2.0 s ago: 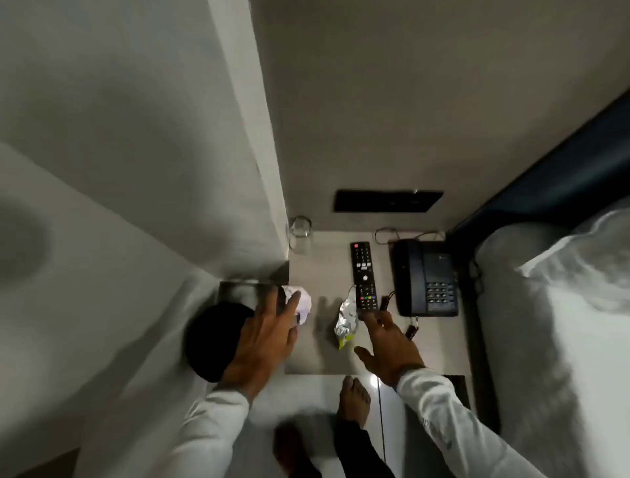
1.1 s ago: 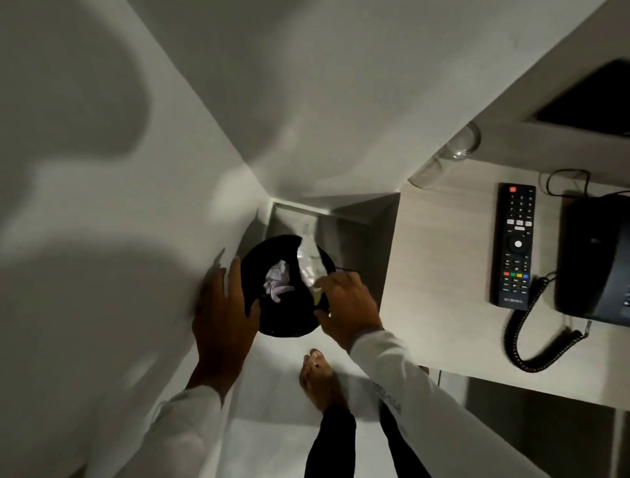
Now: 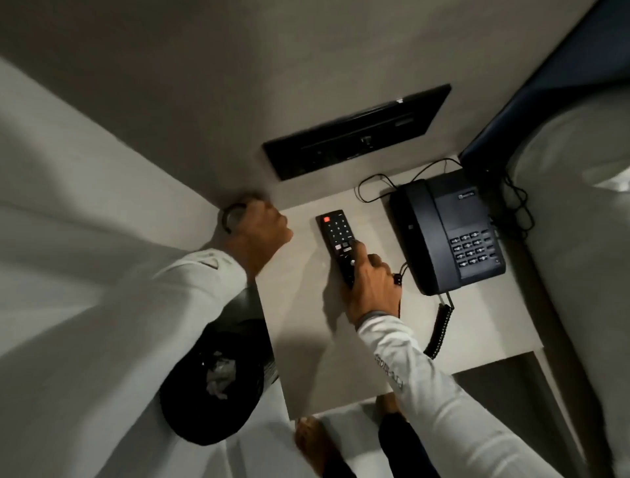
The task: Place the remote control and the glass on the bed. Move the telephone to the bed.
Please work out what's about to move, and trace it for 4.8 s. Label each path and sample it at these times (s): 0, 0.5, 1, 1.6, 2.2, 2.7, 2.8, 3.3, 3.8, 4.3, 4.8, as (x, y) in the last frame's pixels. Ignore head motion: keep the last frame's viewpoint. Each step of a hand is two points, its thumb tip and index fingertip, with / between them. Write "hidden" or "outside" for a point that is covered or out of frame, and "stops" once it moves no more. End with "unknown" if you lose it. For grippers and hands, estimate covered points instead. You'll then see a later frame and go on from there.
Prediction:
black remote control: (344, 250) (555, 305) outside outside hidden hidden hidden outside outside hidden hidden
clear drinking glass: (235, 221) (439, 235) outside outside hidden hidden hidden outside outside outside hidden
black corded telephone: (448, 232) (448, 232) (448, 232) (448, 232) (448, 232) (433, 247) (433, 265) outside outside outside outside
left hand: (263, 228)/(275, 227) (421, 286)/(435, 217) outside outside (468, 287)/(449, 228) (422, 241)/(410, 228) (420, 257)/(408, 239) outside outside (384, 448)/(300, 380) unknown
right hand: (352, 277)/(358, 245) (517, 337)/(587, 299) outside outside (512, 279)/(560, 235) (470, 248)/(481, 235) (476, 274)/(488, 255) outside outside (558, 373)/outside unknown

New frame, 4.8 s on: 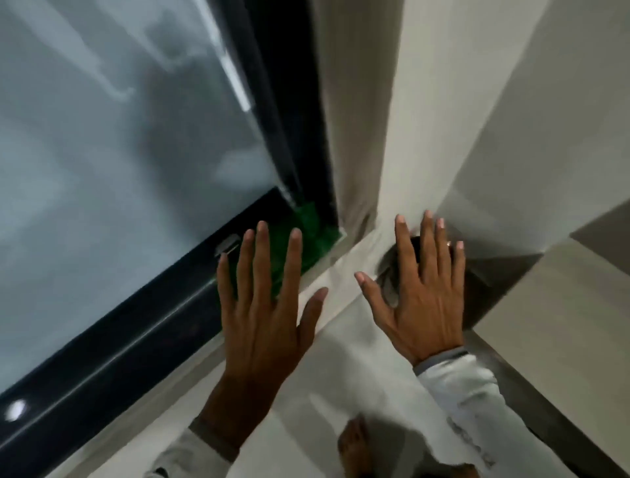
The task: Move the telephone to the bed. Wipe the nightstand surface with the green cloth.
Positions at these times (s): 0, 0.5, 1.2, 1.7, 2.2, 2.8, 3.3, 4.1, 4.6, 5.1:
green cloth: (298, 241) (282, 255) outside outside outside (599, 276) (552, 367) (533, 288) (547, 288) (547, 288)
left hand: (316, 282)/(286, 236) (249, 322)/(241, 287) (575, 353)/(591, 356) (589, 436)/(596, 412) outside (548, 271)/(571, 258) (510, 360)/(517, 355) (486, 315)/(509, 301) outside unknown
right hand: (360, 270)/(402, 220) (298, 238)/(327, 248) outside outside outside (604, 306)/(622, 285) (559, 397)/(579, 386) (553, 289)/(544, 260) outside unknown

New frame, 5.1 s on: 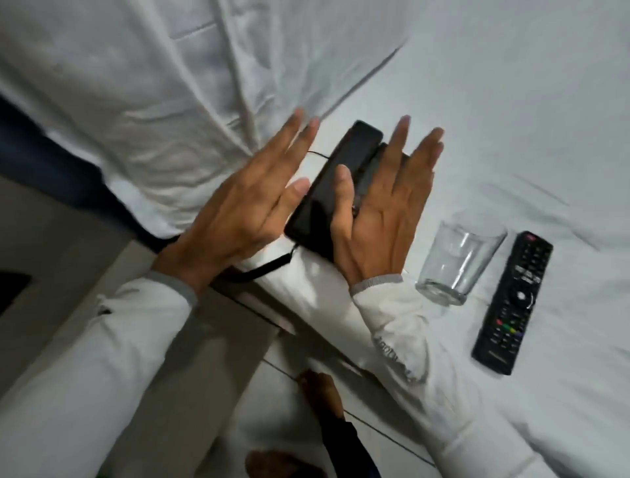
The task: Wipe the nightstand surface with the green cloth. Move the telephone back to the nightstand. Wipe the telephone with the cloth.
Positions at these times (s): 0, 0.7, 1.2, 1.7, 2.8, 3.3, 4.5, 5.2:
black corded telephone: (348, 192) (290, 267) (165, 339) (177, 309) (164, 318) stops
green cloth: outside outside outside outside outside outside (131, 333) (220, 363)
left hand: (304, 175)/(313, 119) (244, 252)/(238, 218) (115, 361)/(92, 345) (147, 327)/(121, 325) outside outside (156, 361)/(121, 340) (147, 358)/(110, 340)
right hand: (348, 165)/(410, 128) (317, 257)/(328, 226) (163, 313)/(162, 286) (169, 289)/(178, 261) (24, 477)/(9, 432) (21, 470)/(40, 444) (117, 342)/(94, 316) (234, 370)/(194, 351)

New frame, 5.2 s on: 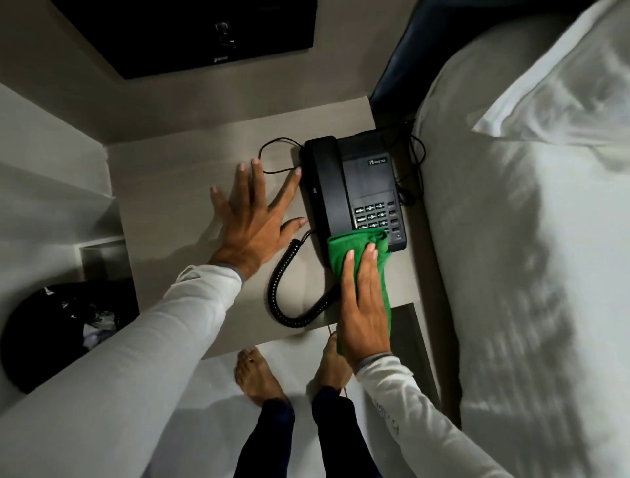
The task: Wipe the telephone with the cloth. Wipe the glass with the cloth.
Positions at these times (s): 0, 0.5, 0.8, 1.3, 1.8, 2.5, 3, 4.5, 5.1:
clear drinking glass: hidden hidden hidden hidden hidden hidden hidden outside (358, 216)
green cloth: (360, 281) (370, 179) (368, 181) (387, 229) (388, 293) (291, 349) (144, 303) hidden (167, 312)
left hand: (305, 217)/(292, 171) (336, 213)/(315, 162) (335, 214)/(314, 163) (336, 214)/(313, 160) (337, 216)/(315, 163) (267, 291)/(273, 279) (140, 310)/(136, 290) outside (225, 185)/(195, 124)
right hand: (361, 297)/(356, 251) (360, 164)/(369, 128) (349, 160)/(350, 125) (366, 219)/(370, 182) (352, 310)/(379, 264) (326, 269)/(278, 299) (221, 279)/(221, 263) outside (394, 179)/(337, 160)

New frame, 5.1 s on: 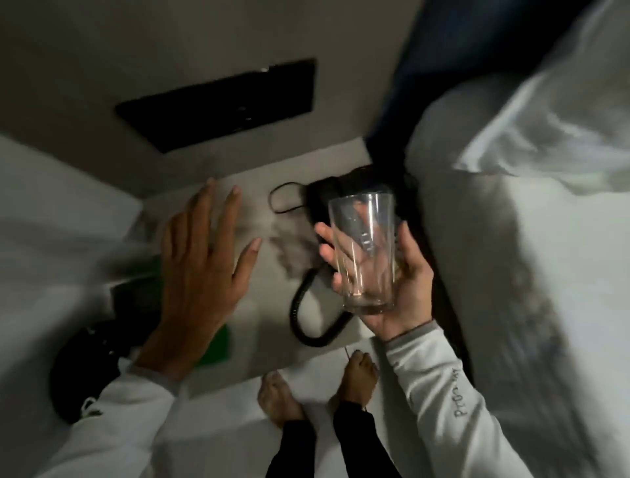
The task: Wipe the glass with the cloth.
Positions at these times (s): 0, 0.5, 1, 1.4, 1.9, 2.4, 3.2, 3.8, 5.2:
clear drinking glass: (364, 252) (237, 266) (273, 280) (253, 307) (278, 269) (254, 300) (264, 300) (247, 316) hidden
green cloth: (212, 345) (212, 345) (170, 306) (59, 343) (169, 397) (157, 302) (166, 289) (129, 306) hidden
left hand: (251, 234)/(226, 188) (204, 312)/(187, 285) (205, 334)/(208, 307) (151, 313)/(167, 273) (203, 366)/(228, 323) (235, 297)/(235, 259) (249, 310)/(246, 267) (213, 315)/(225, 281) unknown
right hand: (391, 222)/(343, 206) (256, 236)/(226, 246) (294, 253)/(265, 254) (278, 275)/(254, 276) (290, 267)/(267, 267) (264, 281)/(239, 271) (270, 274)/(243, 268) (256, 277)/(225, 280) unknown

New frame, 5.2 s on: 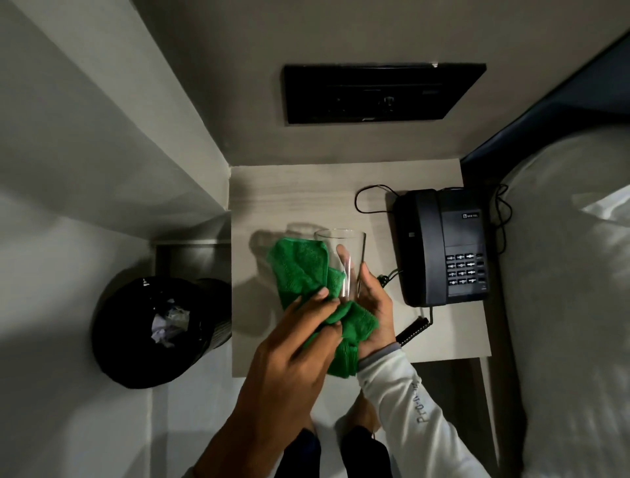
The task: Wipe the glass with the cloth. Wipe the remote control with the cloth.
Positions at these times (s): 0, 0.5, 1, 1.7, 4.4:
clear drinking glass: hidden (320, 276) (236, 175) stops
green cloth: hidden (221, 263) (230, 310) (273, 281) (274, 308)

